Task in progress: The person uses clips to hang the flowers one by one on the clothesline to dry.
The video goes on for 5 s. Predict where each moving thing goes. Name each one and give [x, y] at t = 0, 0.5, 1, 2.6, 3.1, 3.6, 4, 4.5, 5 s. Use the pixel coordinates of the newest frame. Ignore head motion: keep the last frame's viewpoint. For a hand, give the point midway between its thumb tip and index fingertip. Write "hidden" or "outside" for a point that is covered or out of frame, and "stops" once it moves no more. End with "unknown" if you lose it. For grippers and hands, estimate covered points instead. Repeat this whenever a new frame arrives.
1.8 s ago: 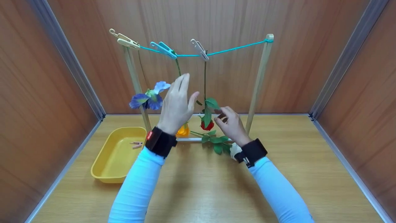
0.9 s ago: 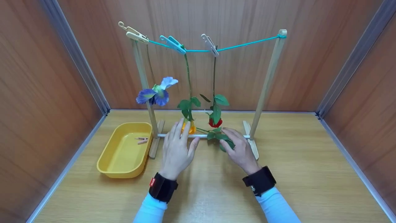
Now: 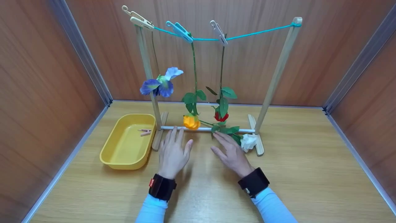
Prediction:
pink clothes clip: [145, 132] [145, 132] [145, 132] hidden hidden hidden hidden hidden [195, 137]
left hand: [185, 134] [177, 133] [168, 131] [147, 131] unknown
right hand: [210, 140] [192, 140] [185, 135] [175, 134] [173, 136] [175, 136] [178, 136] [193, 134] [204, 138]

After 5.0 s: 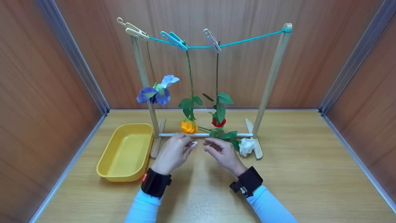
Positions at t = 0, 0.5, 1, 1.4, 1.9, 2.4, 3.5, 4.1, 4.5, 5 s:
pink clothes clip: [194, 144] [205, 152] [204, 153] [206, 151] [204, 152] [203, 151] stops
white rose with leafy stem: [226, 136] [226, 136] [226, 136] [226, 136] [226, 136] [223, 135] [225, 137] [229, 145] [230, 145] [226, 145]
left hand: [192, 145] [204, 153] [203, 153] [202, 153] [201, 152] [199, 152] [197, 152] stops
right hand: [202, 144] [203, 151] [205, 149] [207, 149] [213, 144] [222, 138] [230, 140] [234, 144] [236, 145] [229, 142]

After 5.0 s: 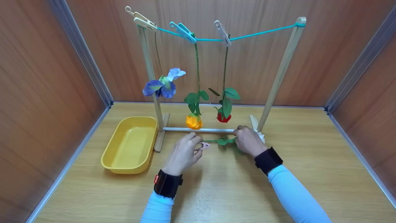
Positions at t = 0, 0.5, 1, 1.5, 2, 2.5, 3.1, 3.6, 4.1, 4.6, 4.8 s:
pink clothes clip: [205, 146] [204, 145] [205, 146] [205, 146] [204, 145] [205, 142] [219, 128] [231, 110] [240, 92] [248, 76] [252, 64]
white rose with leafy stem: [231, 141] [236, 142] [240, 144] [242, 145] [247, 145] [252, 142] [241, 136] [250, 132] [249, 124] [252, 118] [253, 114]
left hand: [199, 147] [199, 146] [200, 147] [199, 147] [199, 145] [202, 142] [214, 128] [226, 110] [236, 92] [244, 76] [247, 67]
right hand: [234, 138] [214, 143] [209, 144] [208, 146] [211, 143] [216, 138] [230, 124] [242, 112] [247, 105] [252, 97] [253, 94]

